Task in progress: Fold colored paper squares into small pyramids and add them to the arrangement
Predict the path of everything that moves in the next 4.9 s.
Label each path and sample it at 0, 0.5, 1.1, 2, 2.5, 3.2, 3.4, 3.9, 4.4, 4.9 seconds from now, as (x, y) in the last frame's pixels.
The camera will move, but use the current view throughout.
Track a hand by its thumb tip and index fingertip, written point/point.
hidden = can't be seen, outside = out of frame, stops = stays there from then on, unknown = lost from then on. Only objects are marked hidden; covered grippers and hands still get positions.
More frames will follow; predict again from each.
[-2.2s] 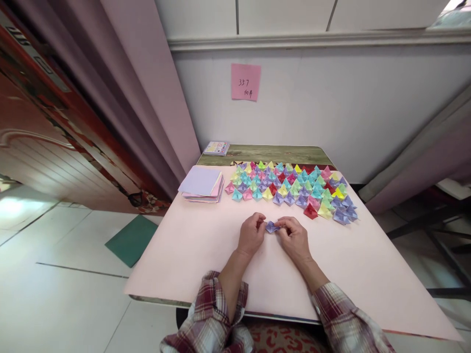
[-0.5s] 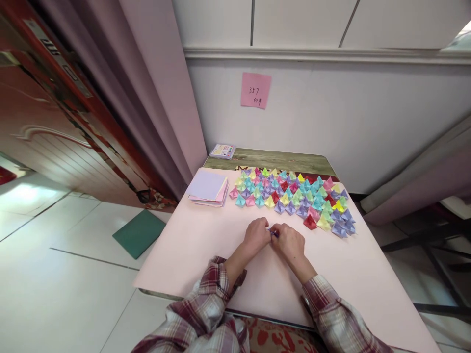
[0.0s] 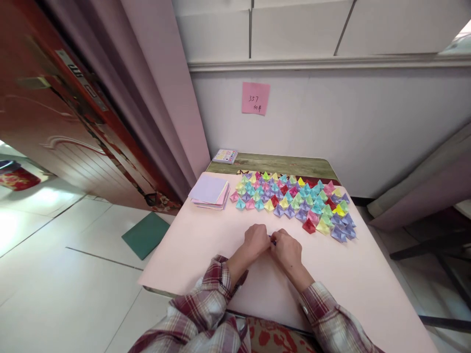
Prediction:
small lavender paper pyramid: (272, 240) (271, 237) (271, 237) (273, 239) (295, 229) (297, 220) stops
left hand: (267, 237)/(266, 236) (270, 237)/(268, 235) (267, 236)/(268, 235) (268, 238)/(270, 237) (255, 234)/(255, 231) (254, 237)/(256, 236) (254, 237)/(256, 237) (254, 238)/(256, 237) (238, 222)/(238, 221) (218, 203)/(214, 196)
right hand: (274, 241)/(272, 243) (277, 240)/(273, 241) (275, 240)/(273, 240) (276, 245)/(276, 252) (299, 235)/(296, 235) (310, 229)/(311, 226) (308, 228)/(306, 227) (311, 226)/(308, 226) (280, 246)/(278, 249) (279, 251)/(277, 251)

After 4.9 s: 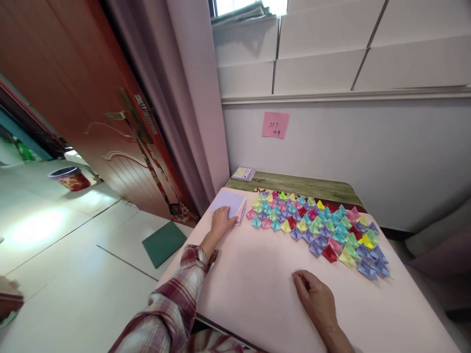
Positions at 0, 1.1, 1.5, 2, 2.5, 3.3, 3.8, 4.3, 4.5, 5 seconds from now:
lavender paper square: (227, 202) (247, 209) (299, 256) (293, 271) (289, 274) (291, 280) (295, 282) (297, 296) (296, 297) (292, 278)
left hand: (236, 217)/(233, 210) (247, 225)/(251, 225) (278, 267)/(285, 267) (280, 248)/(279, 252) (279, 271)/(280, 262) (282, 258)/(285, 257) (296, 276)/(294, 269) (290, 266)/(292, 274) (285, 260)/(293, 274) (287, 267)/(283, 260)
right hand: (297, 276)/(295, 276) (298, 276)/(296, 270) (298, 269)/(313, 247) (303, 268)/(300, 262) (304, 276)/(300, 265) (300, 280)/(297, 279) (314, 276)/(302, 273) (304, 285)/(297, 279) (304, 287)/(296, 283) (307, 280)/(301, 271)

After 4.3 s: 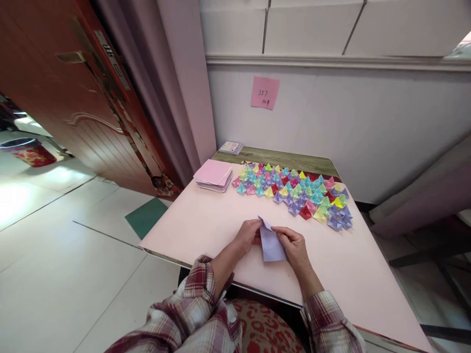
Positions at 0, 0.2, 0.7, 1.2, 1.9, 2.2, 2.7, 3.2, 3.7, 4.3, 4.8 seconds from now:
lavender paper square: (271, 242) (270, 242) (267, 229) (268, 231) (272, 232) (276, 231) (285, 231) (285, 232) (283, 233) (276, 233) (271, 233)
left hand: (267, 219)/(268, 227) (263, 215)/(269, 228) (263, 220)/(261, 216) (270, 225)/(267, 220) (276, 228)/(271, 226) (270, 215)/(272, 223) (286, 232)/(281, 230) (289, 235)/(283, 229) (284, 232)/(280, 229) (273, 244)/(272, 224) (281, 233)/(278, 236)
right hand: (277, 234)/(272, 230) (278, 235)/(271, 233) (281, 229)/(276, 224) (277, 232)/(277, 230) (281, 227)/(279, 232) (284, 227)/(283, 231) (287, 226)/(285, 231) (287, 227)/(284, 231) (286, 227)/(285, 232) (286, 228)/(282, 226) (283, 230)/(278, 229)

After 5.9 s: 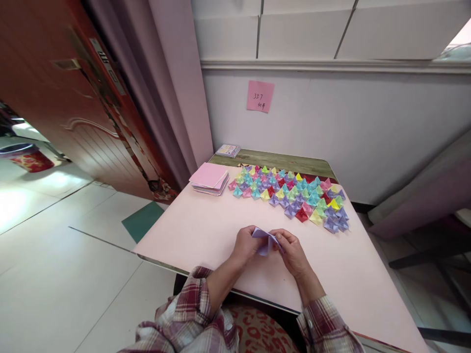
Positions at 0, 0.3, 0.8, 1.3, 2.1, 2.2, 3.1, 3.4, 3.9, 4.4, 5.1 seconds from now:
lavender paper square: (266, 241) (268, 244) (267, 244) (268, 233) (270, 228) (270, 228) (269, 234) (270, 235) (267, 230) (259, 235) (257, 232)
left hand: (269, 239)/(265, 239) (266, 241)/(264, 240) (271, 236)/(267, 237) (263, 228)/(262, 217) (262, 230)/(266, 223) (263, 230)/(266, 224) (265, 229)/(264, 229) (268, 229)/(264, 221) (260, 228)/(261, 228) (252, 238)/(254, 236) (248, 238)/(252, 239)
right hand: (276, 234)/(271, 235) (273, 237)/(270, 233) (274, 236)/(273, 230) (276, 233)/(279, 225) (276, 236)/(278, 222) (274, 237)/(278, 223) (276, 231)/(276, 235) (276, 230)/(278, 227) (271, 232)/(271, 229) (266, 240)/(264, 239) (262, 236)/(261, 228)

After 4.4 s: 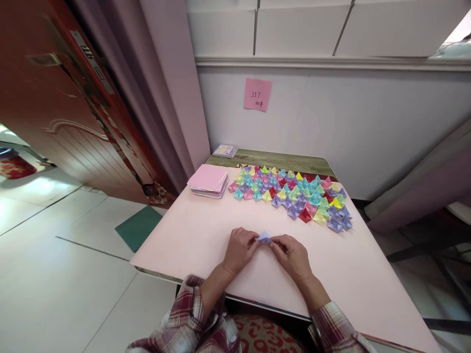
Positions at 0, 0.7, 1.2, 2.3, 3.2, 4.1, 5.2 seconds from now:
lavender paper square: (264, 238) (262, 236) (259, 237) (271, 203) (276, 208) (278, 207) (271, 206)
left hand: (258, 242)/(260, 239) (254, 242)/(257, 243) (250, 244)/(253, 243) (273, 199)/(267, 209) (277, 200)/(272, 204) (278, 197)/(273, 202) (276, 201)/(272, 206)
right hand: (272, 243)/(270, 242) (267, 239)/(265, 231) (268, 239)/(262, 232) (278, 198)/(275, 199) (277, 207)/(275, 207) (279, 205)/(277, 204) (278, 201)/(278, 197)

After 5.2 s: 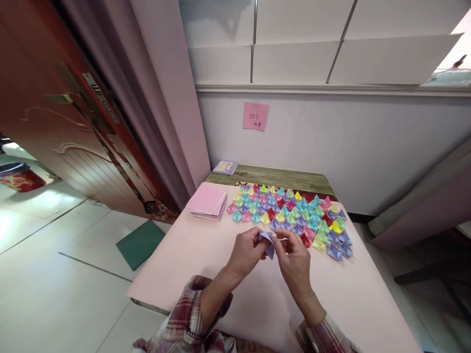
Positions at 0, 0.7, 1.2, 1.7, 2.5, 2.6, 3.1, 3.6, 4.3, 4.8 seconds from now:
lavender paper square: (268, 243) (262, 236) (268, 232) (270, 233) (277, 234) (277, 235) (277, 236) (272, 244) stops
left hand: (273, 240)/(269, 243) (262, 238)/(265, 241) (267, 240)/(269, 235) (261, 238)/(268, 230) (269, 246)/(276, 235) (270, 245)/(276, 234) (270, 246)/(277, 233) (267, 240)/(275, 237) (276, 252)/(273, 239) (273, 242)/(270, 243)
right hand: (275, 238)/(275, 232) (266, 250)/(267, 230) (275, 239)/(270, 229) (280, 237)/(275, 231) (281, 238)/(277, 228) (281, 237)/(279, 230) (282, 241)/(275, 227) (280, 247)/(275, 241) (279, 246)/(278, 239) (280, 246)/(279, 244)

